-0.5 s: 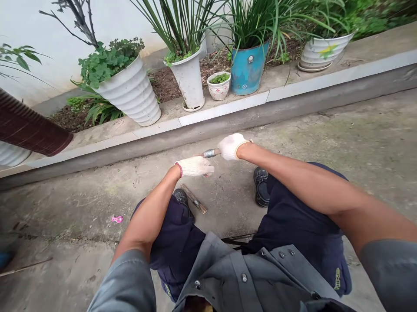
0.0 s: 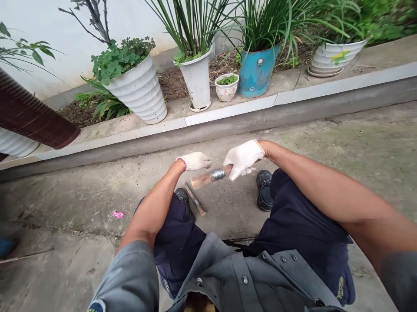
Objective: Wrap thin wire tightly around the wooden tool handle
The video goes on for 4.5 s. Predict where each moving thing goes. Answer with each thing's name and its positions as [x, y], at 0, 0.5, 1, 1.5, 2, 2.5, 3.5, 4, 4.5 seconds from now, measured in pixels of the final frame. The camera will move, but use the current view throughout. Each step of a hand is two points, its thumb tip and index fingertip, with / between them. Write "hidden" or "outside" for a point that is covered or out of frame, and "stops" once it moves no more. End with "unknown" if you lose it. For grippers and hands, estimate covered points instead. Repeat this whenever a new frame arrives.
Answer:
wooden handle with wire coil: [218, 174] [215, 147] [214, 169] [213, 148] [217, 179] [214, 150] [215, 151] [209, 137] [221, 181]
left hand: [210, 166]/[205, 170] [218, 169]/[212, 175] [211, 166]/[205, 169] [218, 166]/[211, 173] [212, 163]/[205, 168] [216, 169]/[208, 174] [216, 169]/[210, 170] [213, 167]/[206, 170] [212, 166]/[206, 168]
right hand: [231, 182]/[234, 176] [226, 155]/[228, 151] [227, 178]/[231, 172] [227, 156]/[230, 153] [233, 187]/[235, 180] [227, 156]/[230, 153] [227, 156]/[230, 153] [212, 153]/[221, 152] [238, 182]/[239, 177]

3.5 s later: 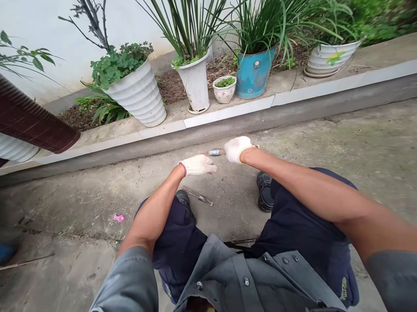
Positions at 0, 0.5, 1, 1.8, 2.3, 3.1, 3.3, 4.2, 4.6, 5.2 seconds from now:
wooden handle with wire coil: [214, 153] [208, 140] [221, 183] [217, 176] [213, 143] [213, 146] [213, 147] [218, 152] [211, 140] [223, 148]
left hand: [215, 171]/[210, 172] [213, 169]/[205, 172] [212, 168]/[206, 170] [208, 165]/[204, 169] [214, 167]/[208, 174] [213, 164]/[205, 169] [216, 166]/[209, 173] [215, 163]/[209, 169] [212, 160]/[205, 166] [217, 153]/[211, 160]
right hand: [226, 157]/[229, 154] [211, 156]/[220, 154] [238, 183]/[238, 179] [231, 185]/[234, 177] [222, 152]/[228, 149] unknown

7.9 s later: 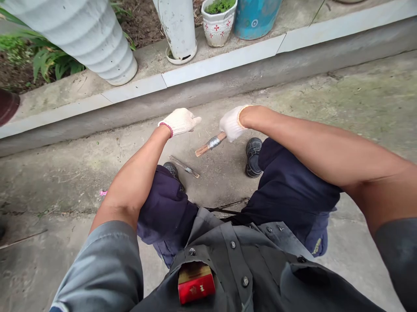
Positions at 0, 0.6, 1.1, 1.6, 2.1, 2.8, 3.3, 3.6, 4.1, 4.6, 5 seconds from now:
wooden handle with wire coil: [214, 142] [206, 111] [210, 115] [205, 106] [208, 126] [207, 133] [207, 107] [203, 109] [208, 126] [204, 107] [211, 141]
left hand: [200, 120]/[191, 132] [201, 131]/[191, 139] [203, 117]/[192, 130] [199, 126]/[189, 136] [201, 120]/[191, 130] [197, 127]/[187, 135] [200, 126]/[190, 137] [200, 128]/[189, 139] [199, 118]/[188, 126] [201, 124]/[190, 136] [205, 129]/[192, 134]
right hand: [224, 139]/[226, 135] [215, 126]/[219, 124] [215, 120]/[220, 116] [212, 125]/[217, 122] [226, 129]/[227, 125] [220, 145]/[224, 140] [221, 119]/[226, 113] [211, 127]/[216, 124] [226, 134]/[230, 128] [211, 126]/[216, 125] [229, 142]/[232, 138]

